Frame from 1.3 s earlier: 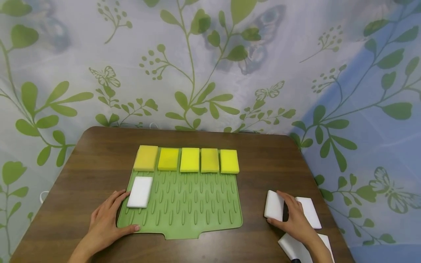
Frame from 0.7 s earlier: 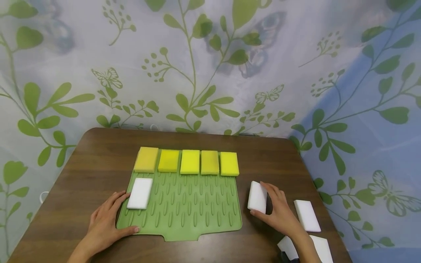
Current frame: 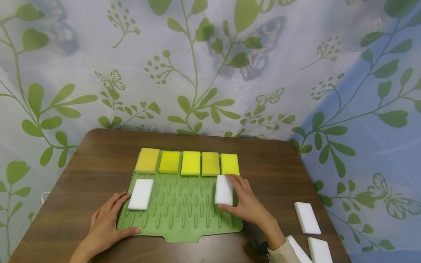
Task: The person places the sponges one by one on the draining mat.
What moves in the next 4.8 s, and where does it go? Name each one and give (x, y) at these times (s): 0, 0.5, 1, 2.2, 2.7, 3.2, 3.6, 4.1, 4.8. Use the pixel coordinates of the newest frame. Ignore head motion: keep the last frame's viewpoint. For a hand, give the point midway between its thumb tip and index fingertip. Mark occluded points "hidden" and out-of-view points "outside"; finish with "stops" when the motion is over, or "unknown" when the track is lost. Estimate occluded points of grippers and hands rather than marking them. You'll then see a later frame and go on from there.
white sponge: (224, 190) (202, 186) (179, 190) (164, 194) stops
right hand: (225, 191) (203, 187) (180, 191) (164, 195) (164, 195) (172, 196) (203, 191) (240, 189) (293, 200)

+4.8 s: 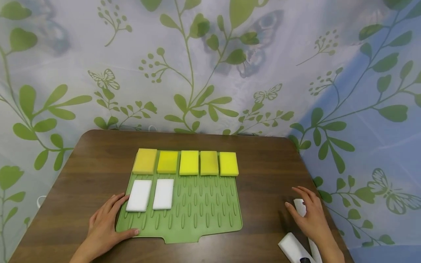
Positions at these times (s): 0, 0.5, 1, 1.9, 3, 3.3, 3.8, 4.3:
white sponge: (301, 209) (306, 213) (295, 211) (292, 211) (253, 197) (242, 197) (221, 198) (202, 198)
right hand: (293, 197) (308, 205) (302, 206) (296, 212) (255, 197) (244, 197) (222, 198) (202, 197)

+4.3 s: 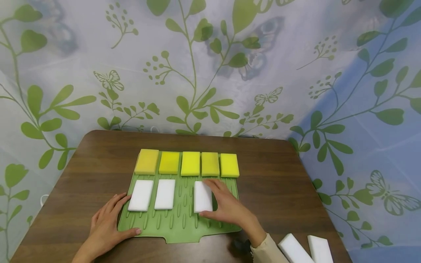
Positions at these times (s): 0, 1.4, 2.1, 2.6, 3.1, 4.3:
white sponge: (203, 197) (189, 197) stops
white sponge: (295, 250) (295, 250) (295, 250) (295, 250) (295, 250) (280, 228)
right hand: (203, 197) (190, 197) (207, 200) (257, 208) (282, 223) (286, 221)

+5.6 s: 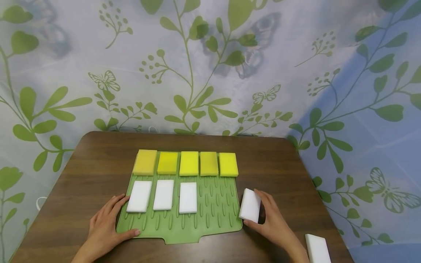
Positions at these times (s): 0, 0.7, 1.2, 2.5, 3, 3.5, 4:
white sponge: (250, 206) (219, 197) (212, 196) stops
white sponge: (318, 249) (318, 249) (318, 249) (318, 249) (318, 246) (314, 245) (293, 226)
right hand: (252, 206) (221, 197) (213, 197) (263, 209) (315, 236) (322, 245) (302, 230)

